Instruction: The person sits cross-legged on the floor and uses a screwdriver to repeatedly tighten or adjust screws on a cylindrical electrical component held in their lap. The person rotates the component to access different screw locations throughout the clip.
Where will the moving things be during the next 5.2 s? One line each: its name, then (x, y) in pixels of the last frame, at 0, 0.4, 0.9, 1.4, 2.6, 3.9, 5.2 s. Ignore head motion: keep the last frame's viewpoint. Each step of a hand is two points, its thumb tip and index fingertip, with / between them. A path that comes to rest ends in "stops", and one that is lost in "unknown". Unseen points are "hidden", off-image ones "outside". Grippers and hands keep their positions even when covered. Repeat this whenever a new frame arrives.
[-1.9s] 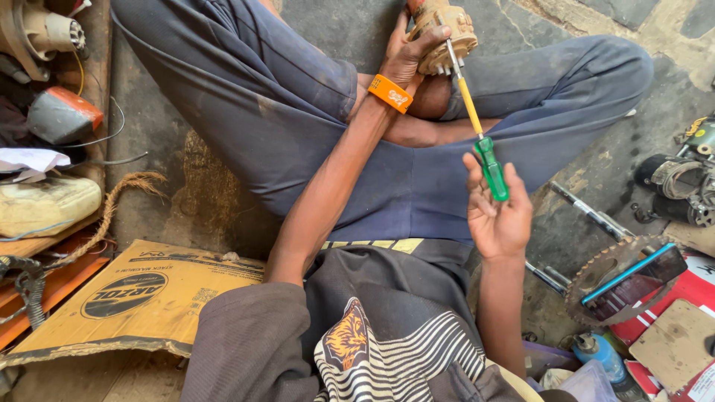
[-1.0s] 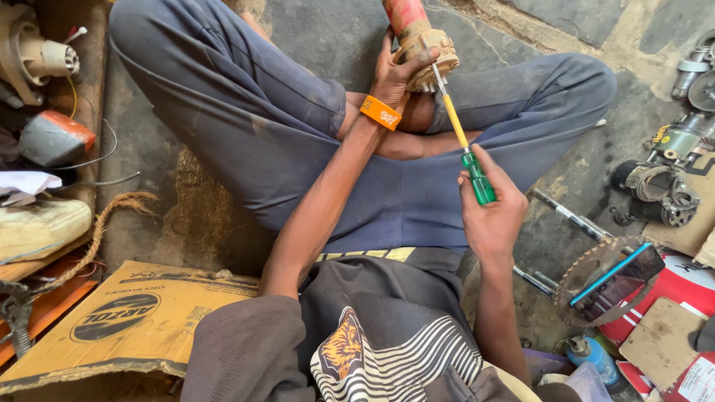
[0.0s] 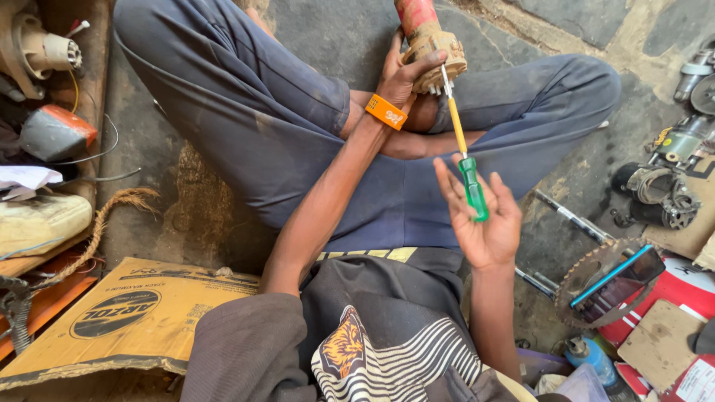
left hand: (440, 57)/(425, 25) (435, 57)/(421, 23) (425, 42)/(413, 18) (430, 44)/(413, 14) (431, 47)/(420, 15) (428, 47)/(411, 13) (425, 45)/(410, 12)
right hand: (494, 178)/(474, 154) (478, 180)/(487, 143) (476, 181)/(471, 147) (479, 179)/(470, 155) (476, 187)/(485, 160) (496, 178)/(475, 156) (507, 191)/(479, 170)

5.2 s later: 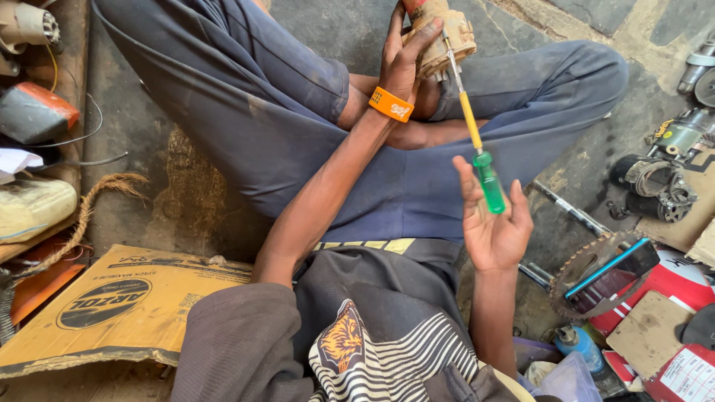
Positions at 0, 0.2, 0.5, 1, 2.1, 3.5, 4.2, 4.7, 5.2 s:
green-handled screwdriver with yellow shaft: (471, 126) (471, 127) (470, 131) (470, 130) (470, 123) (463, 158) (464, 161) (480, 165) (480, 153)
red and beige cylindrical motor component: (437, 26) (437, 26) (439, 30) (443, 31) (435, 37) (461, 52) (464, 36) (466, 38) (469, 46)
left hand: (434, 28)/outside (434, 29)/outside (436, 30)/outside (439, 33)/(430, 3) (428, 26)/(420, 7) (467, 54)/(461, 29) (473, 55)/outside (466, 48)/(457, 7) (467, 51)/(458, 9)
right hand: (514, 185)/(485, 162) (500, 184)/(480, 161) (494, 190)/(502, 160) (492, 180)/(486, 166) (509, 179)/(501, 170) (472, 164)/(447, 165) (477, 144)/(451, 146) (477, 153)/(469, 146) (479, 142)/(463, 141)

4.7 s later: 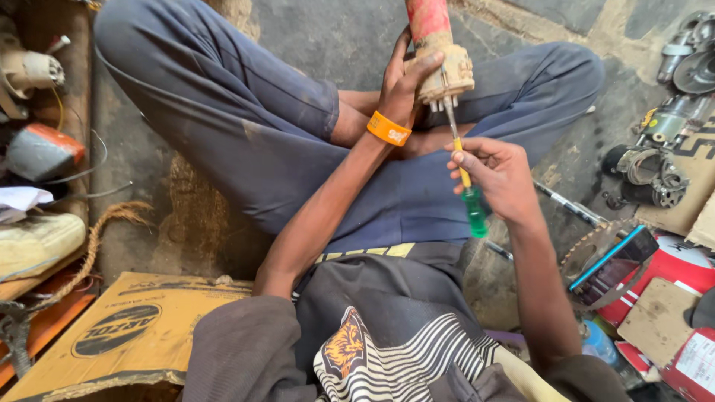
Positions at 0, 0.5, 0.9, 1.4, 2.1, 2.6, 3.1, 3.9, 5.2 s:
red and beige cylindrical motor component: (437, 48) (440, 54) (440, 54) (440, 55) (443, 60) (439, 58) (441, 60) (450, 69) (440, 73)
left hand: (437, 57)/(426, 21) (438, 59)/(427, 22) (444, 60)/(427, 20) (448, 66)/(423, 18) (450, 69)/(430, 28) (441, 63)/(424, 27) (444, 65)/(431, 34) (455, 74)/(434, 38) (435, 60)/(435, 52)
right hand: (458, 154)/(450, 148) (458, 143)/(444, 144) (466, 142)/(446, 143) (444, 150)/(445, 139) (453, 145)/(450, 140) (466, 144)/(446, 140) (458, 144)/(449, 144) (461, 144)/(458, 135) (463, 180)/(460, 154)

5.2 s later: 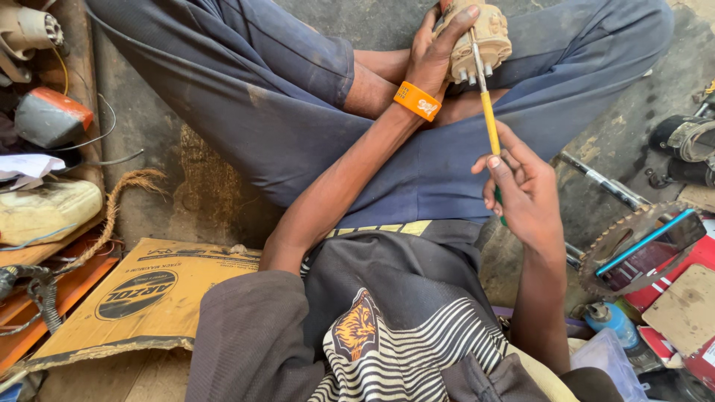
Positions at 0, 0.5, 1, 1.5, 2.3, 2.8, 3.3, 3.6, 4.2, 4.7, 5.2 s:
green-handled screwdriver with yellow shaft: (492, 128) (506, 127) (499, 147) (510, 140) (506, 144) (504, 137) (503, 134) (507, 134) (505, 135) (502, 134) (504, 165)
left hand: (469, 14)/(469, 3) (485, 20)/outside (492, 28)/(474, 0) (486, 24)/outside (488, 26)/outside (482, 26)/(463, 2) (484, 23)/(465, 4) (486, 24)/(465, 6) (485, 24)/(463, 6) (477, 17)/(463, 7) (477, 15)/(463, 5)
right hand: (490, 160)/(489, 129) (496, 164)/(509, 136) (510, 182)/(487, 156) (529, 180)/(528, 149) (526, 186)/(498, 158) (532, 184)/(509, 158) (539, 183)/(524, 155) (517, 185)/(521, 154) (517, 191)/(507, 160) (510, 192)/(504, 164) (503, 201)/(502, 181)

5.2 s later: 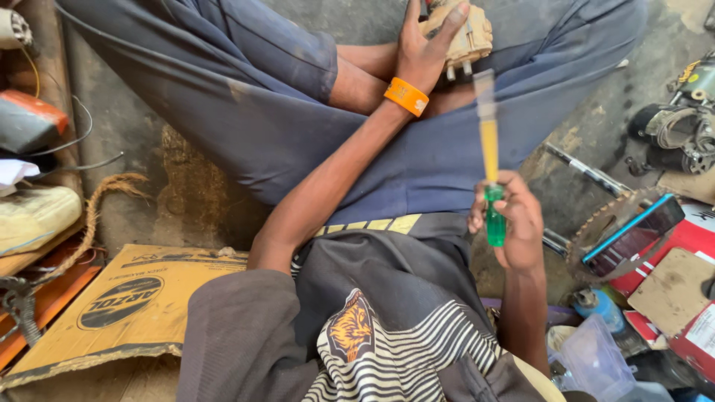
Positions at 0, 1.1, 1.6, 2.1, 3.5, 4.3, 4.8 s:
green-handled screwdriver with yellow shaft: (490, 156) (480, 79) (465, 104) (467, 108) (465, 131) (466, 138) (468, 139)
red and beige cylindrical motor component: (458, 25) (449, 25) (433, 13) (434, 19) (458, 26) (462, 33) (464, 38)
left hand: (460, 8)/outside (466, 14)/(442, 8) outside outside (464, 13)/(461, 1) (464, 32)/(454, 12) (467, 39)/(456, 25)
right hand: (491, 193)/(489, 173) (473, 66)/(476, 55) (464, 152)/(474, 111) (465, 150)/(473, 110) (467, 144)/(461, 131) (456, 140)/(462, 131) (473, 128)/(459, 125)

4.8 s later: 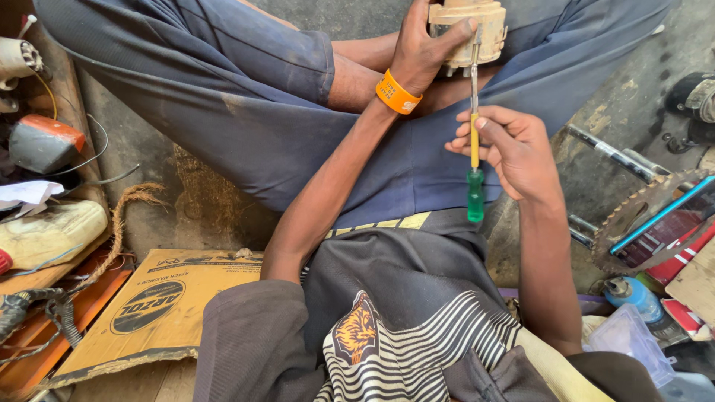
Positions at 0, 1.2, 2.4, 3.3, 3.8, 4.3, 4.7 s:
green-handled screwdriver with yellow shaft: (475, 132) (516, 105) (497, 106) (485, 193) (488, 135) stops
left hand: (469, 24)/(458, 8) (489, 30)/outside (486, 23)/outside (468, 10)/outside (476, 25)/outside stops
right hand: (479, 120)/(464, 118) (498, 69)/(493, 81) (497, 59)/(505, 71) (484, 182)/(474, 162) (489, 113)/(471, 96) (490, 113)/(469, 100) (492, 115)/(469, 104)

